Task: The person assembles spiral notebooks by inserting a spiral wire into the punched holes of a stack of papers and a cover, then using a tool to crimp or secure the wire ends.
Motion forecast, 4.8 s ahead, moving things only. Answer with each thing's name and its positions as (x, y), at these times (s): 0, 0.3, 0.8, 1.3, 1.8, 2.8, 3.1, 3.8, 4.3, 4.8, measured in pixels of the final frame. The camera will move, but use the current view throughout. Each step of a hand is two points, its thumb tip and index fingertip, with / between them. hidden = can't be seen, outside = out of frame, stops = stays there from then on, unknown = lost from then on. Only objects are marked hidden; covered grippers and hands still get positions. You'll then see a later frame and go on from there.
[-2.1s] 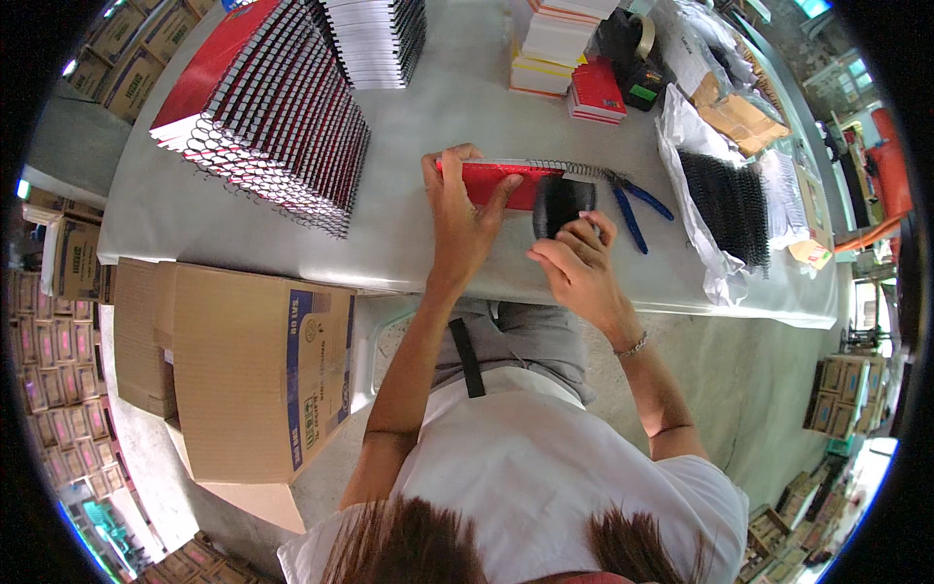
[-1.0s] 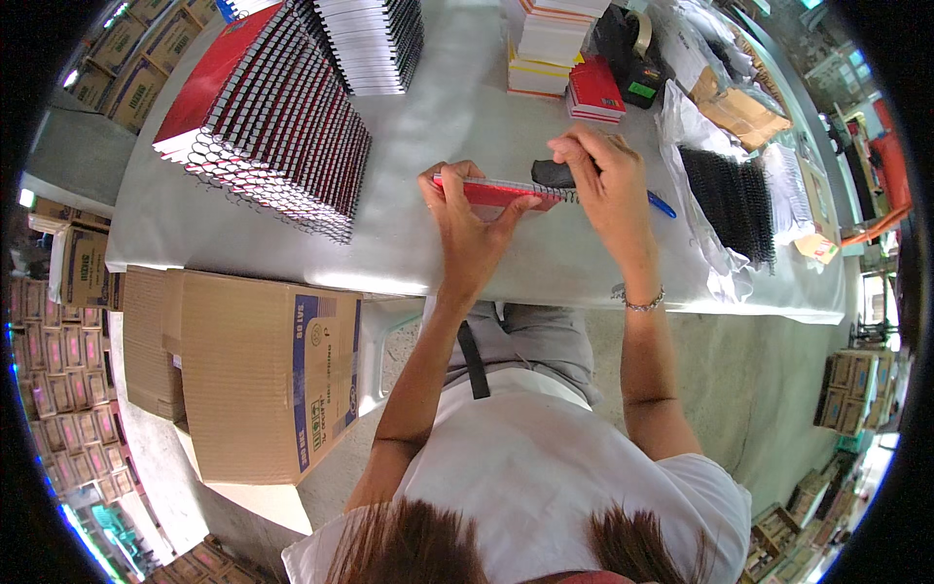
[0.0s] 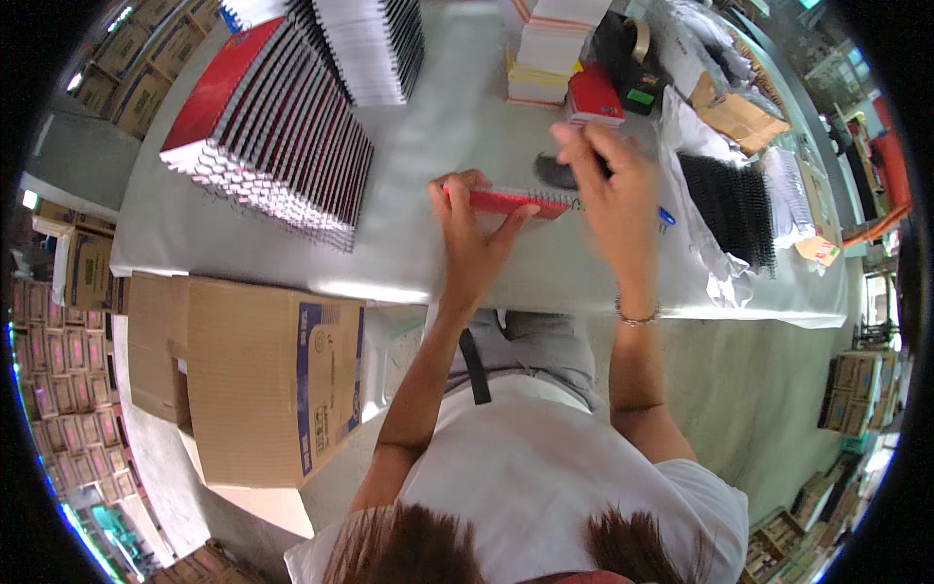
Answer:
red notebook: (506, 203) (510, 202) (511, 199) (505, 202) (520, 202) (517, 195) (522, 193) (531, 185) (540, 205) (545, 208)
curved black rubber pad: (563, 171) (561, 165) (541, 170) (532, 175) (528, 168) (527, 149) (529, 142) (611, 126) (639, 163) (639, 163)
blue-handled pliers: (661, 215) (661, 215) (661, 215) (661, 215) (661, 215) (661, 215) (661, 215) (661, 215) (633, 209) (645, 218)
left hand: (535, 211)/(481, 182) (534, 206)/(482, 176) (533, 204)/(485, 171) (532, 204)/(486, 174) (530, 205)/(484, 172) (521, 195)/(474, 158) (517, 194)/(477, 156) (514, 192)/(487, 166) (514, 204)/(505, 186) (518, 210)/(510, 192)
right hand: (551, 136)/(571, 158) (534, 130)/(556, 151) (505, 142)/(527, 153) (509, 130)/(539, 150) (522, 110)/(535, 137) (492, 114)/(516, 132) (498, 104)/(513, 119) (599, 93)/(609, 104) (616, 237)/(641, 201) (618, 222)/(649, 185)

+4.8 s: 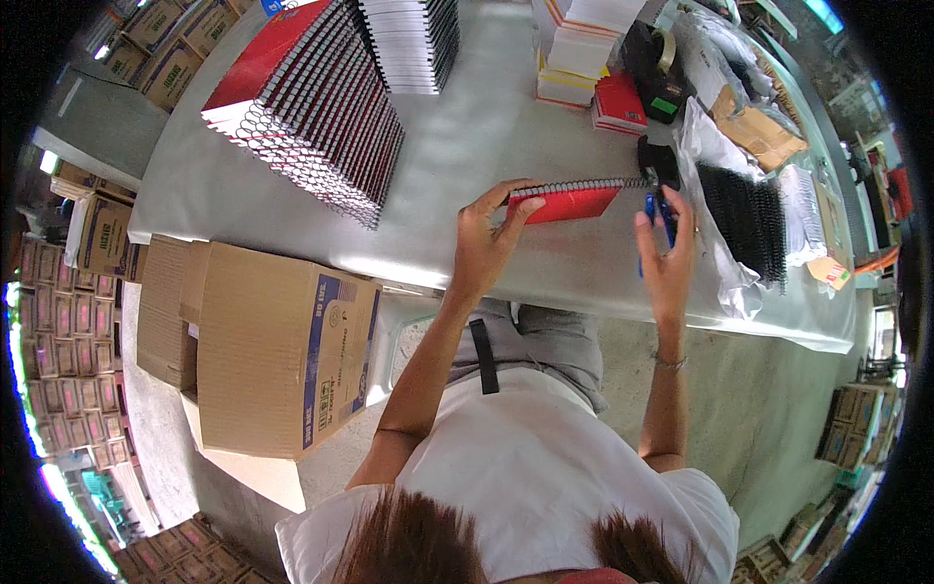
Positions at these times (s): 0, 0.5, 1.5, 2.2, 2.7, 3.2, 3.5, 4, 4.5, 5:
red notebook: (563, 203) (557, 200) (549, 190) (261, 44) (271, 48) (256, 54) stops
blue-handled pliers: (658, 216) (527, 244) (584, 255) (638, 211) stops
red notebook: (620, 101) (620, 101) (620, 101) (620, 101) (613, 94) (627, 93) (612, 145) (561, 193) (532, 209) (535, 204)
black spiral wire: hidden hidden hidden hidden hidden hidden hidden hidden (734, 174) (625, 226)
left hand: (537, 203)/(530, 186) (509, 212)/(519, 191) (512, 200)/(508, 177) (202, 63)/(207, 75) (208, 77)/(217, 89) (309, 124)/(270, 109) (534, 153)/(561, 168) (533, 197)/(540, 178) (523, 227)/(542, 208) (575, 239)/(550, 210)
right hand: (633, 222)/(665, 189) (522, 269)/(540, 220) (586, 249)/(569, 231) (651, 170)/(652, 160) (619, 122)/(623, 91) (644, 122)/(637, 110) (653, 193)/(634, 180) (702, 192)/(712, 177) (735, 176)/(733, 165) (607, 233)/(605, 213)

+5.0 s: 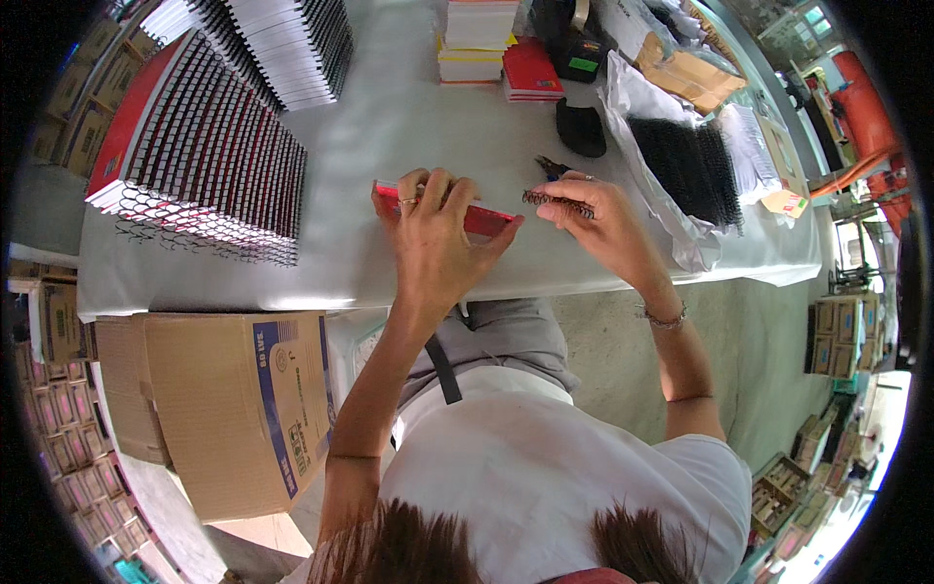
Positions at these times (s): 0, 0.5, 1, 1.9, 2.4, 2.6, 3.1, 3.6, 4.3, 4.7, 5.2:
curved black rubber pad: (581, 128) (581, 128) (581, 128) (578, 129) (531, 190) (519, 192) (506, 195) (506, 187) (502, 183) (517, 177) (482, 182)
red notebook: (448, 210) (445, 210) (443, 208) (454, 198) (442, 211) (444, 212) (445, 208) (452, 215) (460, 210) (469, 217) (468, 212)
black spiral wire: (560, 204) (542, 216) (532, 193) (551, 184) (549, 222) (536, 219) (531, 219) (519, 212) (502, 194) (520, 204) (485, 193)
left hand: (508, 228)/(474, 203) (512, 228)/(475, 204) (477, 203)/(474, 178) (469, 199)/(442, 174) (484, 221)/(423, 182) (487, 227)/(430, 185) (485, 216)/(428, 178) (483, 219)/(437, 182) (474, 205)/(437, 177) (472, 215)/(441, 183) (466, 205)/(433, 174)
right hand: (541, 217)/(536, 194) (535, 217)/(533, 205) (523, 200)/(532, 193) (588, 146)/(586, 125) (548, 154)/(553, 173) (530, 156)/(546, 186) (486, 172)/(528, 189) (491, 154)/(524, 172) (494, 146)/(511, 158) (517, 133)/(519, 166) (458, 148)/(497, 167)

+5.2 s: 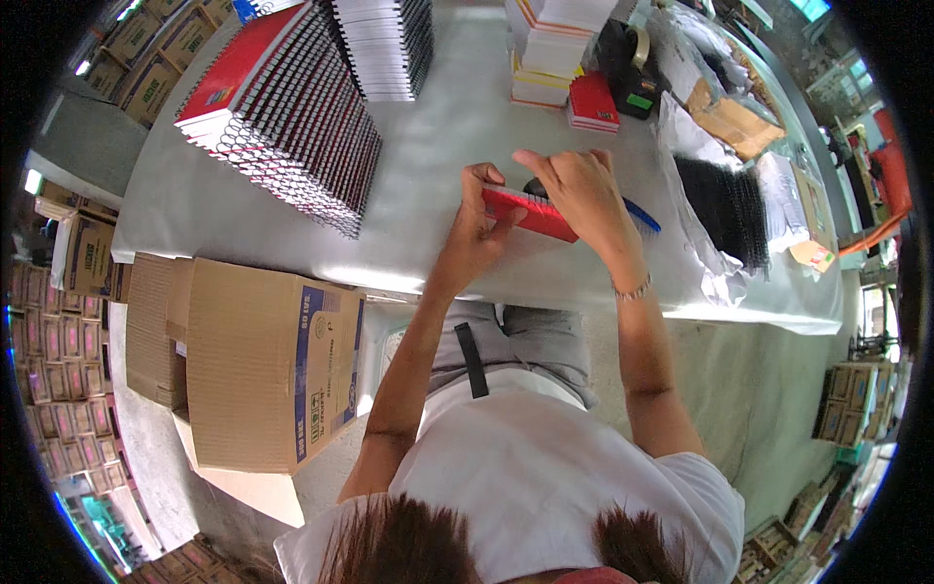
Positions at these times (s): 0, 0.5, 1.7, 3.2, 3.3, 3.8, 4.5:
curved black rubber pad: (546, 188) (545, 188) (533, 181) (604, 140) stops
blue-handled pliers: (636, 213) (636, 213) (636, 213) (545, 243) (531, 246) (509, 256) (553, 272)
left hand: (524, 211)/(500, 177) (521, 212)/(501, 179) (524, 209)/(504, 163) (514, 209)/(517, 192) (507, 209)/(512, 186) (497, 223)/(511, 191) (492, 219)/(507, 185)
right hand: (528, 156)/(557, 180) (532, 162)/(540, 156) (516, 144)/(536, 172) (533, 271)/(552, 217) (520, 272)/(535, 215) (508, 275)/(516, 223) (566, 245)/(542, 224)

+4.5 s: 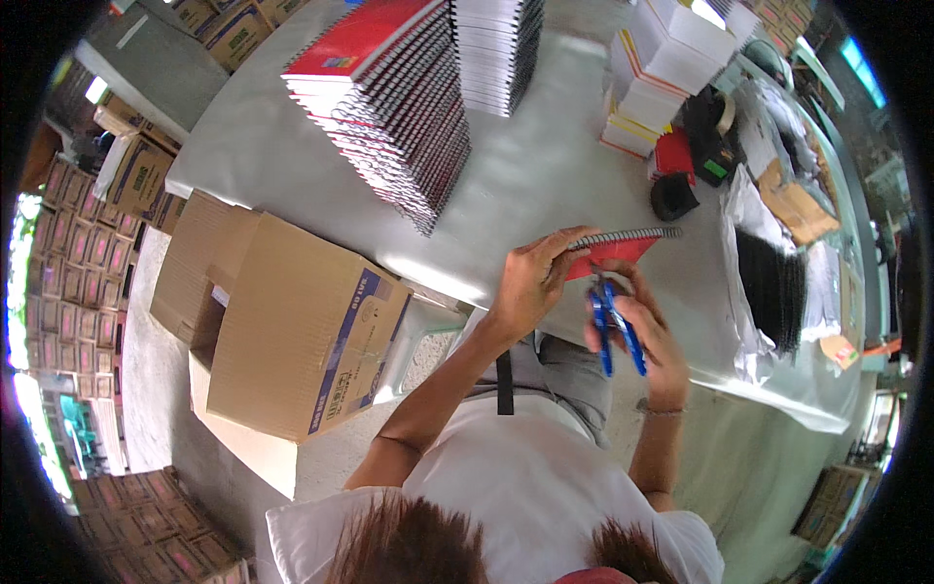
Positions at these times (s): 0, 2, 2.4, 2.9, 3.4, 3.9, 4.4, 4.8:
curved black rubber pad: (673, 197) (673, 197) (672, 198) (682, 205) (675, 235) stops
blue-handled pliers: (611, 315) (706, 275) stops
red notebook: (609, 254) (365, 32) stops
red notebook: (673, 155) (673, 155) (673, 155) (673, 155) (673, 155) (691, 154) (654, 191) (587, 239)
black spiral wire: (625, 235) (402, 38) stops
left hand: (563, 251)/(585, 223) (600, 118)/(640, 108) (589, 265)/(600, 258) (564, 267)/(577, 259) (559, 272)/(568, 263) (594, 273)/(606, 262) (630, 193)/(632, 173) (607, 250)/(608, 219)
right hand: (627, 293)/(607, 267) (685, 169)/(699, 185) (666, 192)/(679, 169) (686, 196)/(684, 184) (676, 168)/(693, 184) (700, 173)/(705, 180) (727, 249)/(731, 244) (735, 252)/(746, 241)

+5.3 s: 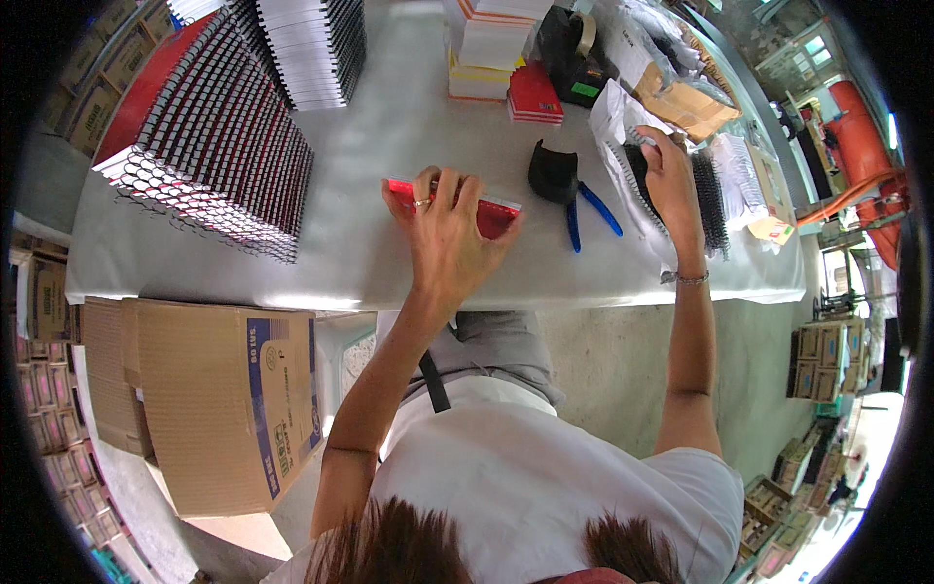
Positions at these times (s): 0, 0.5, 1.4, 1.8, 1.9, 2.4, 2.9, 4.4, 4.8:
curved black rubber pad: (553, 172) (553, 172) (553, 172) (556, 170) (553, 168) (541, 199) (528, 194) (528, 171) (534, 159)
red notebook: (455, 207) (454, 207) (459, 209) (463, 209) (462, 209) (457, 215) (459, 211) (475, 205) (473, 206)
black spiral wire: (647, 142) (557, 206) (534, 203) (555, 220) (561, 227) (548, 241) (537, 224) (543, 204) (551, 213)
left hand: (514, 221)/(480, 194) (512, 223)/(483, 200) (486, 211)/(473, 180) (501, 225)/(442, 179) (510, 230)/(438, 178) (503, 235)/(434, 181) (497, 229)/(432, 179) (484, 207)/(436, 173) (483, 205)/(439, 170)
right hand: (648, 150)/(644, 132) (547, 218)/(549, 194) (524, 210)/(530, 201) (553, 186)/(559, 167) (562, 173)/(565, 163) (557, 162)/(553, 189) (534, 171)/(559, 196) (518, 123)/(538, 154) (541, 107)/(540, 136)

